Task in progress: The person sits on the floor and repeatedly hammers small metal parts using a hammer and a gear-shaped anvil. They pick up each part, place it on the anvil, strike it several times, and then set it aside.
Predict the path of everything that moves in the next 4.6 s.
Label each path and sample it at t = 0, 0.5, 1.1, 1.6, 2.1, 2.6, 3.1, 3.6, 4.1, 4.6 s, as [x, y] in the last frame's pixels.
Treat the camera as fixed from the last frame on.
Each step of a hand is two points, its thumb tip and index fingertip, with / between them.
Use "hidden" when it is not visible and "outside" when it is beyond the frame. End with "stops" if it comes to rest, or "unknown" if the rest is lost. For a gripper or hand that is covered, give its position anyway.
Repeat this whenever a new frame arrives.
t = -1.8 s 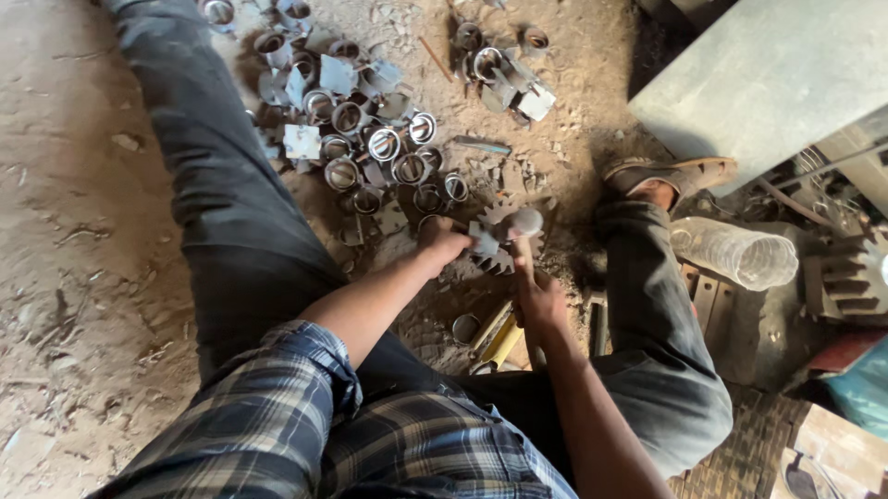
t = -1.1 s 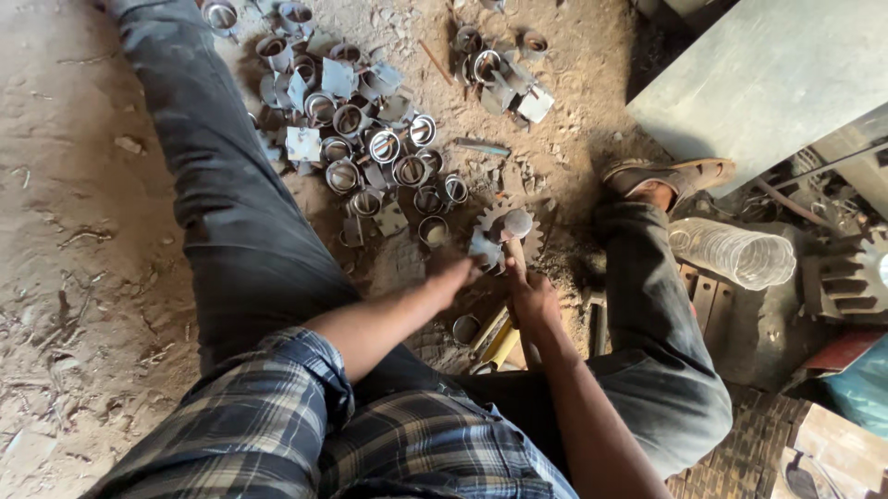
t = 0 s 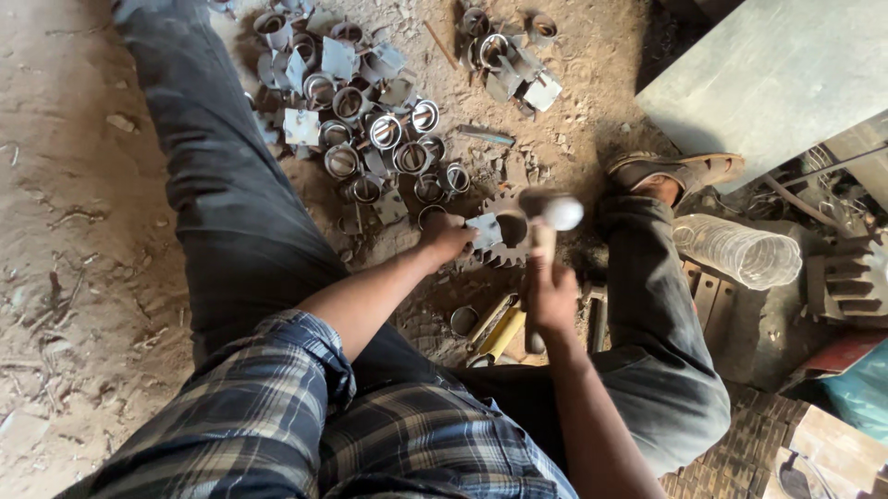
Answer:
wooden-handled hammer: [542, 243] [547, 244] [532, 235] [527, 239] [520, 240] [534, 241] [528, 241] [516, 242] [541, 234] [518, 240]
left hand: [476, 231]/[472, 238] [479, 235]/[475, 242] [483, 236]/[475, 238] [477, 237]/[471, 242] [479, 237]/[470, 242] [480, 234]/[472, 230] [476, 235]/[456, 209] [479, 234]/[454, 207] [474, 235]/[468, 245] [468, 231]/[467, 228]
right hand: [537, 248]/[526, 284] [545, 246]/[527, 262] [530, 246]/[519, 281] [526, 257]/[520, 283] [516, 257]/[514, 283] [530, 252]/[523, 284] [521, 257]/[516, 285] [512, 251]/[512, 280] [543, 246]/[531, 276] [517, 254]/[510, 276]

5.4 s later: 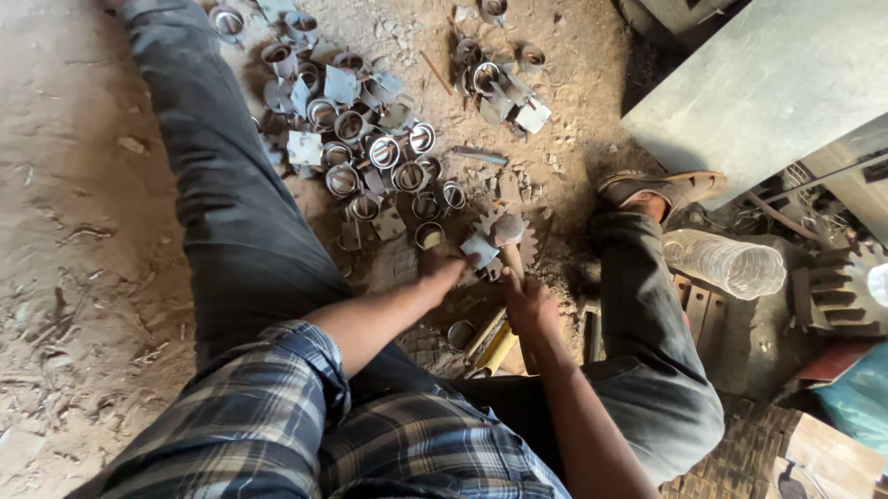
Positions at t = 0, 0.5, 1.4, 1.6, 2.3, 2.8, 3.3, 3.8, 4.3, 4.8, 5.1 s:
wooden-handled hammer: [511, 255] [557, 258] [504, 257] [530, 255] [513, 265] stops
metal ring with square plate: [479, 251] [481, 253] [479, 256] [477, 249] [506, 79] [504, 61] stops
metal ring with square plate: [384, 152] [384, 152] [384, 152] [384, 152] [384, 152] [384, 152] [384, 152] [384, 152] [384, 152] [389, 157] [424, 196]
left hand: [472, 252]/[465, 261] [473, 252]/[464, 260] [473, 252]/[463, 255] [468, 250]/[462, 252] [499, 80]/[474, 72] [369, 153]/[372, 138] [382, 175]/[386, 155] [369, 161]/[375, 163] [370, 179]/[377, 160] [392, 174]/[377, 152] [431, 183]/[411, 162]
right hand: [507, 269]/[508, 294] [550, 264]/[534, 277] [514, 272]/[509, 303] [528, 270]/[520, 297] [505, 284]/[493, 298] [500, 287]/[500, 305] [504, 282]/[507, 307] [506, 281]/[506, 304] [501, 283]/[504, 307] [504, 280]/[503, 299] [504, 280]/[501, 298]

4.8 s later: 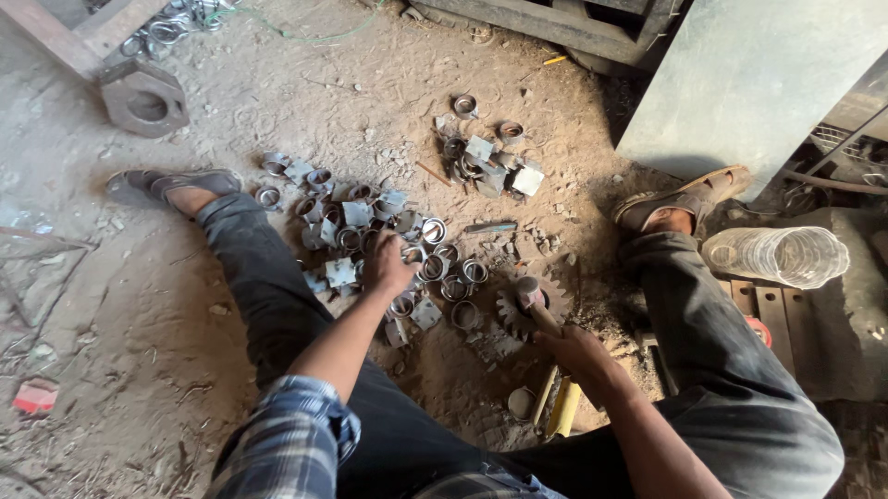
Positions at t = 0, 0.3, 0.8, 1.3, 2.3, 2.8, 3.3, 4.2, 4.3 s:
wooden-handled hammer: [542, 316] [543, 316] [545, 314] [542, 313] [557, 297] [579, 290] [588, 303] [576, 301] [551, 310]
metal ring with square plate: [412, 255] [450, 277] [462, 292] [464, 282] [501, 306] [506, 306] [512, 302] [520, 307] [521, 309]
left hand: [419, 267]/[402, 253] [453, 265]/[433, 253] [464, 296]/[463, 289] [476, 293]/[451, 281] [504, 306]/[505, 303] [501, 302]/[502, 303] [507, 308]/[507, 303] [511, 314]/[507, 316] [513, 313]/[506, 308]
right hand: [537, 334]/[545, 353] [538, 335]/[544, 353] [541, 332]/[555, 352] [536, 329]/[545, 351] [556, 310]/[557, 340] [576, 306]/[574, 331] [582, 312]/[574, 302] [570, 315]/[571, 329] [554, 330]/[560, 356]

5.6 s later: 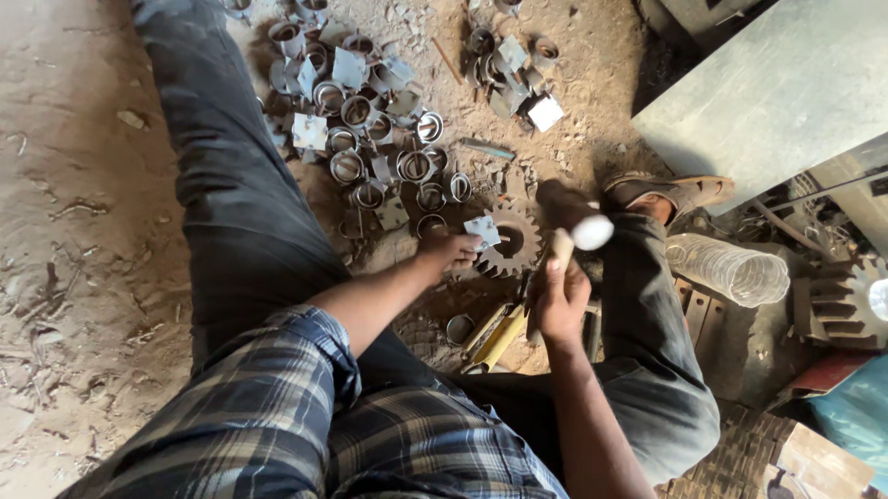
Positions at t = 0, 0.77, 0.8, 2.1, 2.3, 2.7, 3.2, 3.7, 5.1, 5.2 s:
wooden-handled hammer: [562, 248] [530, 252] [517, 251] [543, 245] [562, 247] [524, 248] [563, 238] [530, 251] [513, 252] [510, 256]
right hand: [556, 261]/[542, 274] [518, 273]/[519, 272] [510, 277]/[514, 274] [535, 262]/[529, 288] [550, 264]/[543, 270] [517, 269]/[519, 291] [551, 257]/[544, 276] [527, 271]/[525, 292] [511, 276]/[512, 294] [510, 277]/[513, 301]

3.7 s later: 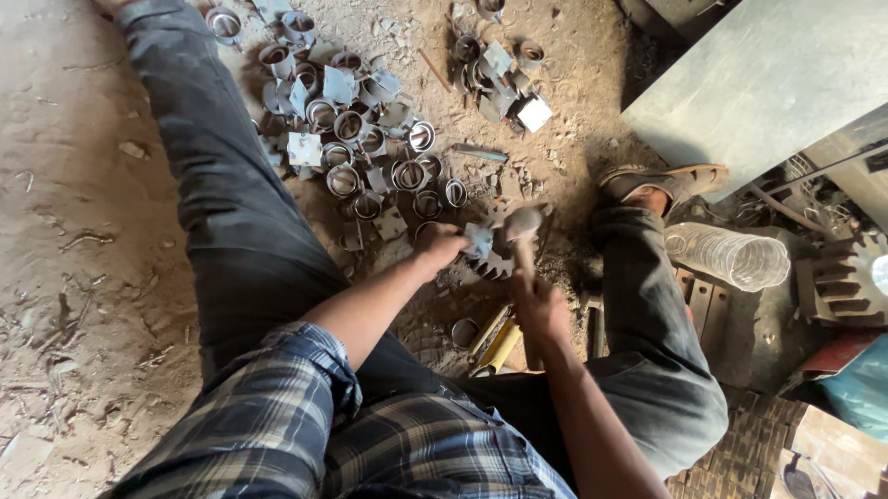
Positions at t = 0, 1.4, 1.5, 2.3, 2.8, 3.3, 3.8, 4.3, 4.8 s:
wooden-handled hammer: [523, 252] [506, 254] [504, 258] [518, 257] [548, 249] [538, 250] [527, 245] [521, 249] [510, 249]
right hand: [520, 272]/[521, 293] [505, 278]/[507, 296] [505, 279]/[509, 303] [506, 286]/[516, 299] [533, 263]/[529, 268] [531, 267]/[524, 285] [521, 272]/[520, 286] [518, 269]/[513, 297] [506, 265]/[508, 295]

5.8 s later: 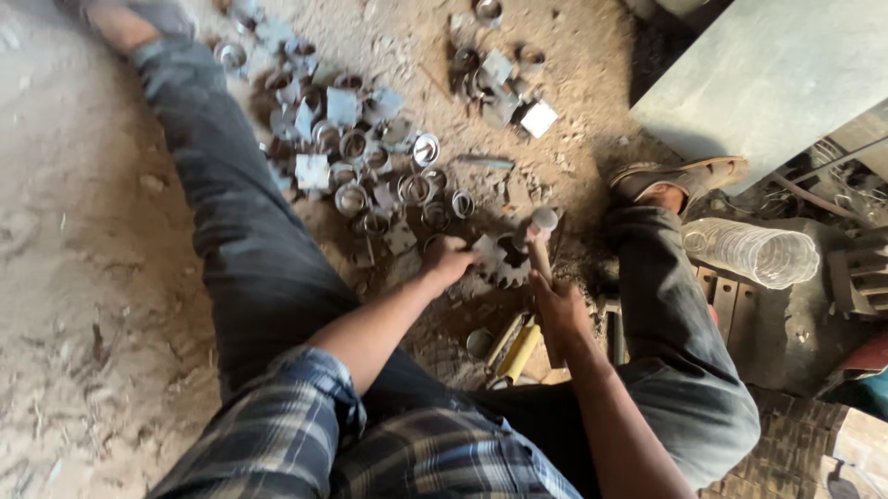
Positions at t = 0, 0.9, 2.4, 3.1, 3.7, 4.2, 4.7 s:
wooden-handled hammer: [538, 249] [521, 272] [522, 275] [520, 288] [528, 285] [531, 286] [537, 284]
metal ring with square plate: [487, 254] [499, 66] [485, 89] stops
metal ring with square plate: [397, 130] [397, 130] [399, 136] [463, 249] [472, 294] stops
left hand: [479, 252]/[469, 257] [509, 78]/[494, 88] [398, 136]/[397, 136] [449, 239]/[456, 224] [476, 270]/[472, 259] [476, 279]/[461, 269] [475, 278]/[455, 276]
right hand: [533, 276]/[533, 304] [516, 291]/[521, 307] [515, 297]/[522, 314] [502, 305]/[508, 306] [518, 311]/[527, 318] [521, 309]/[524, 319] [525, 305]/[527, 317]

